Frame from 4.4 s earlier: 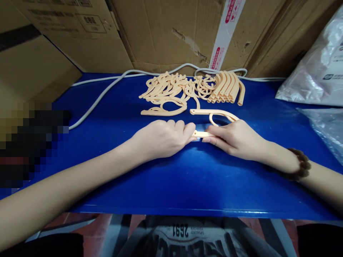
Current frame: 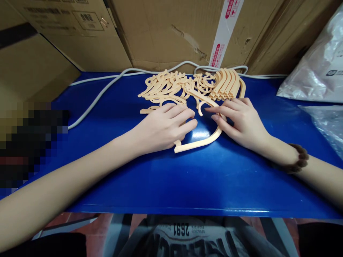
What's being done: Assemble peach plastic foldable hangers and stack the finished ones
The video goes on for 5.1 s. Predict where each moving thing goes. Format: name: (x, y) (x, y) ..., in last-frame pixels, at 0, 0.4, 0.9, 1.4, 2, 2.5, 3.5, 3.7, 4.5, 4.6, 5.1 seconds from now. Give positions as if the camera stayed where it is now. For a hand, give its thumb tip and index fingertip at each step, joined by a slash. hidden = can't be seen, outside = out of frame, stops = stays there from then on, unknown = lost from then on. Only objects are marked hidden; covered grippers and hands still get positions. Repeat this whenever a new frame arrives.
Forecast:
peach foldable hanger body: (213, 124) (214, 125) (214, 125) (214, 125) (214, 125) (212, 123) (207, 123) (204, 123) (202, 125) (201, 126) (199, 134)
left hand: (187, 126)/(192, 123) (191, 131)/(192, 130) (189, 132)/(191, 131) (188, 128)/(195, 128) (191, 137)/(202, 136) (196, 140)/(199, 132) (194, 137)/(200, 132) (193, 135)/(200, 132) (193, 133)/(195, 129) stops
right hand: (213, 116)/(205, 111) (213, 117)/(207, 110) (212, 118)/(208, 112) (212, 118)/(208, 112) (213, 118)/(207, 112) (213, 118)/(206, 112) (211, 121)/(205, 115) (211, 123)/(204, 119) (206, 143)/(201, 127) (206, 149)/(201, 127) (207, 149)/(201, 136)

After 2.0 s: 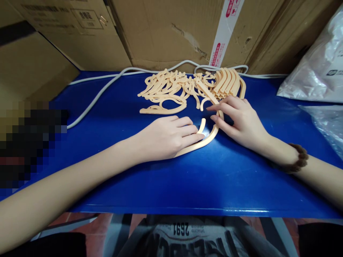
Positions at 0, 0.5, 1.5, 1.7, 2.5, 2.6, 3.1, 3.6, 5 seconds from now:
peach foldable hanger body: (214, 125) (212, 123) (207, 123) (204, 123) (202, 124) (202, 126) (200, 133) (202, 134) (197, 135)
left hand: (191, 137)/(202, 136) (196, 140)/(199, 131) (194, 137)/(200, 131) (194, 135)/(200, 132) (193, 133)/(195, 129) (193, 134)/(195, 129) (192, 133)/(194, 129) (195, 139)/(199, 130) (194, 134)/(199, 124)
right hand: (214, 117)/(207, 112) (213, 117)/(207, 112) (211, 121)/(205, 115) (211, 123)/(204, 119) (206, 143)/(201, 126) (206, 148)/(201, 127) (207, 148)/(201, 136) (206, 151)/(201, 142) (205, 148)/(215, 141)

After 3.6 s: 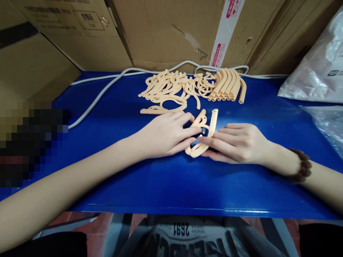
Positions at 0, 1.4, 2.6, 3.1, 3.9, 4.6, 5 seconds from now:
left hand: (195, 139)/(199, 131) (194, 135)/(199, 124) (179, 118)/(182, 110) (173, 115)/(179, 111) (167, 115)/(174, 108) (194, 134)/(204, 115) (194, 129)/(203, 116)
right hand: (206, 151)/(201, 142) (205, 149)/(216, 141) (205, 148)/(216, 139) (205, 147)/(216, 139) (205, 147)/(215, 139) stops

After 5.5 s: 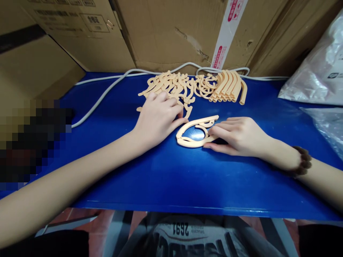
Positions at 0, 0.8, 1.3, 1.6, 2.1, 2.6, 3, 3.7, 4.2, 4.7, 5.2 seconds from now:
peach foldable hanger body: (197, 134) (196, 135) (197, 136) (199, 135) (199, 135) (199, 135) (199, 135) (199, 135) (199, 135) (201, 133) (204, 137)
peach curved hanger clip piece: (188, 111) (193, 118) (197, 117) (190, 73) (178, 72) hidden hidden hidden hidden hidden hidden
peach plastic hanger hook: hidden (205, 106) (205, 129) (204, 129) (204, 129) (205, 130) (206, 128) (212, 115) (209, 114) (214, 136) (216, 120)
left hand: (186, 119)/(179, 117) (179, 124)/(178, 127) (180, 124)/(177, 125) (175, 95)/(170, 98) (183, 81)/(171, 84) (153, 56)/(151, 68) (153, 59)/(157, 75) (198, 113)/(201, 107) (197, 119)/(191, 124) (214, 145)/(205, 138) (209, 156)/(214, 132)
right hand: (206, 146)/(213, 139) (206, 146)/(212, 138) (217, 126)/(218, 125) (216, 124)/(215, 124) (212, 127)/(215, 127) (215, 125)/(211, 120) (217, 119)/(211, 114) (225, 113)/(224, 109) (222, 115)/(221, 104) (212, 137)/(215, 134) (212, 125)/(215, 127)

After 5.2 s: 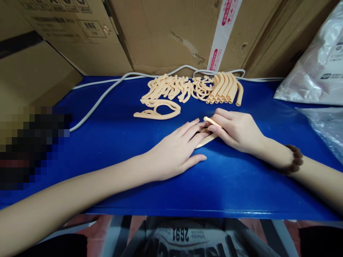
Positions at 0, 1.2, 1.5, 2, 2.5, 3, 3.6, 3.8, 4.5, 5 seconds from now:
peach foldable hanger body: (202, 138) (191, 136) (190, 133) (193, 131) (194, 131) (194, 130) (194, 131) (193, 134) (195, 135) (196, 137)
peach plastic hanger hook: (212, 122) (211, 124) (212, 125) (214, 129) (213, 129) (212, 128) (213, 128) (211, 132) stops
left hand: (206, 158)/(211, 134) (200, 143)/(198, 139) (197, 139)/(197, 134) (199, 138)/(199, 134) (200, 138)/(198, 136) (199, 138)/(198, 135) (199, 138)/(199, 136) (198, 134)/(199, 136) (202, 144)/(206, 134) (203, 146)/(206, 135)
right hand: (209, 127)/(212, 129) (210, 128)/(209, 128) (210, 128)/(207, 128) (209, 135)/(209, 129) (207, 137)/(211, 131) (207, 137)/(211, 131) (207, 137)/(213, 134) (205, 142)/(214, 136) stops

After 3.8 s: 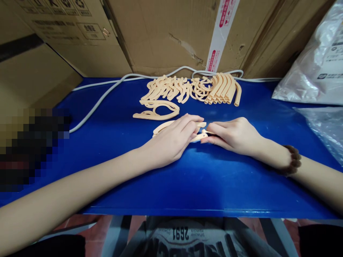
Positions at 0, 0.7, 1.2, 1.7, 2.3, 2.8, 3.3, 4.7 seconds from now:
left hand: (196, 134)/(198, 136) (201, 144)/(204, 134) (201, 145)/(204, 135) (199, 139)/(203, 133) (199, 139)/(206, 130) (200, 140)/(205, 127) (199, 141)/(203, 131) (199, 141)/(205, 130)
right hand: (204, 141)/(213, 136) (206, 141)/(214, 136) (205, 143)/(215, 137) (205, 136)/(210, 129) (203, 136)/(209, 131) (203, 137)/(210, 131) (204, 136)/(213, 134) (205, 137)/(214, 133)

